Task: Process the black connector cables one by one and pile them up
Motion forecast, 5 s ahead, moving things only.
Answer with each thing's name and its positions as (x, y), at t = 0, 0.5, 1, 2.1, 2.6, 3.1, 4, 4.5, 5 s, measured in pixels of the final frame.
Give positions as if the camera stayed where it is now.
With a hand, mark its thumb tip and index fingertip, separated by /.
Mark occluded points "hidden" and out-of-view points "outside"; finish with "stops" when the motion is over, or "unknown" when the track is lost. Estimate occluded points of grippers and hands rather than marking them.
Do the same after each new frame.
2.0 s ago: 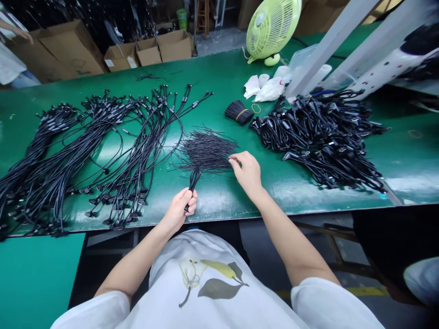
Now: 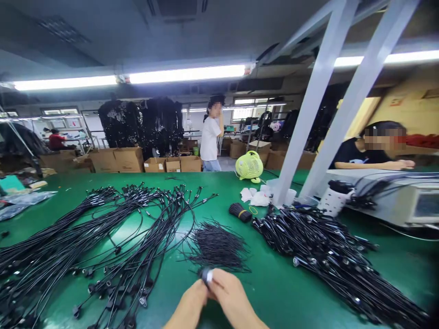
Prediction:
black connector cable: (205, 275) (214, 296) (227, 295) (282, 276) hidden hidden hidden hidden hidden
black connector cable: hidden hidden hidden hidden hidden hidden (156, 213) (173, 274) (181, 249)
left hand: (213, 291)/(214, 307) outside (229, 304)/(231, 291) (209, 325)/(207, 308) outside (134, 251)/(134, 248) (107, 268)/(109, 277) (167, 284)/(172, 283) (142, 253)/(153, 248)
right hand: (211, 279)/(216, 294) (216, 298)/(223, 306) (226, 323)/outside (303, 287)/(294, 285) (373, 275)/(363, 266) (254, 261)/(242, 255) unknown

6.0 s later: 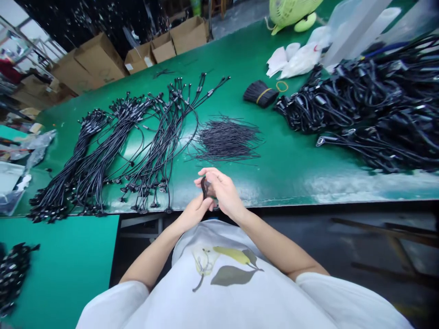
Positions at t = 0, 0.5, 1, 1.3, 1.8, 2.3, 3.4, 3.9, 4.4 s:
black connector cable: (205, 188) (215, 199) (223, 199) (194, 176) (197, 178) (214, 222) (211, 197) (215, 207) (207, 179)
left hand: (213, 199)/(215, 204) (218, 213)/(218, 222) (219, 200)/(220, 211) (196, 174)/(201, 182) (201, 178)/(204, 186) (210, 228)/(209, 230) (219, 202)/(217, 200) (218, 206)/(215, 216) (204, 185)/(206, 194)
right hand: (206, 172)/(204, 180) (224, 167)/(206, 179) (227, 167)/(215, 179) (203, 205)/(202, 192) (207, 194)/(202, 187) (212, 230)/(223, 232) (222, 196)/(218, 194) (218, 204)/(223, 205) (254, 149)/(252, 150)

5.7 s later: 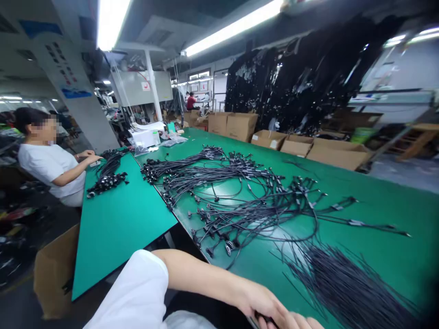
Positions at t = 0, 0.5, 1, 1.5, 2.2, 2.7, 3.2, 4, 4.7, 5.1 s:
black connector cable: (259, 319) (281, 278) (287, 310) outside outside outside outside hidden hidden hidden
left hand: outside/(283, 327) (284, 267)/(285, 284) (299, 282)/(310, 323) outside outside outside outside outside (210, 191)/(210, 193) (209, 204)/(215, 205)

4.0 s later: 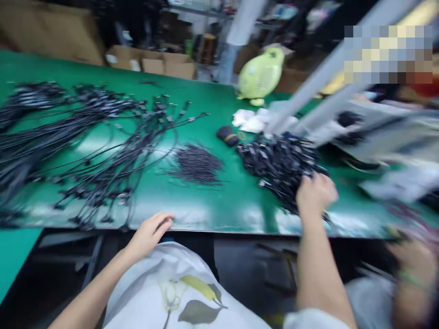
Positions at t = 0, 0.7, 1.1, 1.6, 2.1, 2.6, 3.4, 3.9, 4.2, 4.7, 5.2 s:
black connector cable: hidden hidden (68, 170) (9, 118) (128, 178) (168, 170) (168, 170) (182, 197) (188, 192) (165, 174) (171, 206)
left hand: (169, 221)/(174, 218) (62, 163)/(67, 165) (51, 187)/(68, 180) outside (74, 187)/(84, 192) (123, 174)/(136, 175) (142, 187)/(151, 173) (175, 208)/(181, 211) (178, 209)/(178, 221) (142, 185)/(148, 184) (169, 214)/(174, 216)
right hand: (302, 176)/(305, 171) (171, 176)/(170, 179) (80, 163)/(76, 162) (41, 72)/(70, 85) (157, 186)/(175, 187) (221, 186)/(216, 184) (212, 222)/(214, 222) (189, 196)/(186, 194) (194, 186)/(189, 197) (192, 214)/(190, 204) (186, 235)/(186, 237)

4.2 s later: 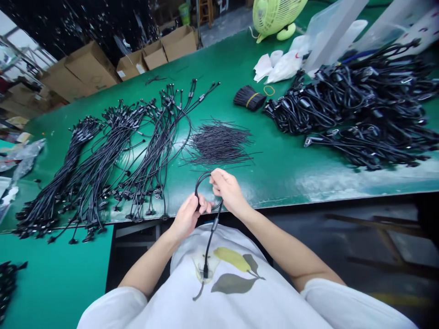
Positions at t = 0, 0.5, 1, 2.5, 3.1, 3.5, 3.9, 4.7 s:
black connector cable: (207, 178) (182, 166) (194, 194) (218, 204) (217, 229) (214, 214) (214, 207) (207, 183)
left hand: (199, 196)/(204, 207) (162, 181)/(168, 179) (192, 202)/(200, 203) (214, 214)/(221, 222) (214, 230)/(209, 235) (213, 216)/(208, 222) (211, 204)/(211, 213) (207, 189)/(209, 195)
right hand: (211, 170)/(211, 182) (220, 198)/(216, 189) (214, 219)/(216, 221) (229, 171)/(208, 178) (217, 237)/(224, 228) (218, 216)/(221, 217) (219, 201)/(217, 199) (250, 152)/(246, 151)

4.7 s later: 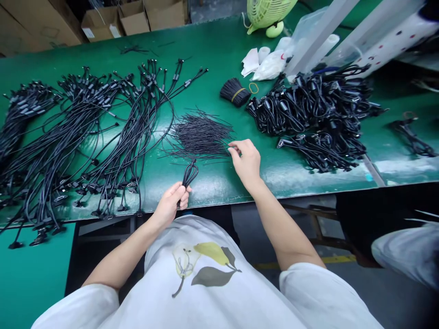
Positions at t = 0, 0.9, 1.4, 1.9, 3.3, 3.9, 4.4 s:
black connector cable: (188, 178) (188, 190) (172, 180) (174, 192) (186, 199) (178, 185) (178, 182)
left hand: (188, 186)/(190, 191) (188, 196)/(194, 191) (175, 176)/(186, 170) (161, 176)/(186, 189) (189, 204)/(194, 198) (166, 183)/(173, 173) (176, 187)/(174, 183)
right hand: (232, 148)/(228, 147) (187, 204)/(186, 202) (173, 189)/(168, 188) (172, 203)/(179, 202) (190, 193)/(199, 191) (185, 194)/(186, 178) (182, 186)/(180, 190)

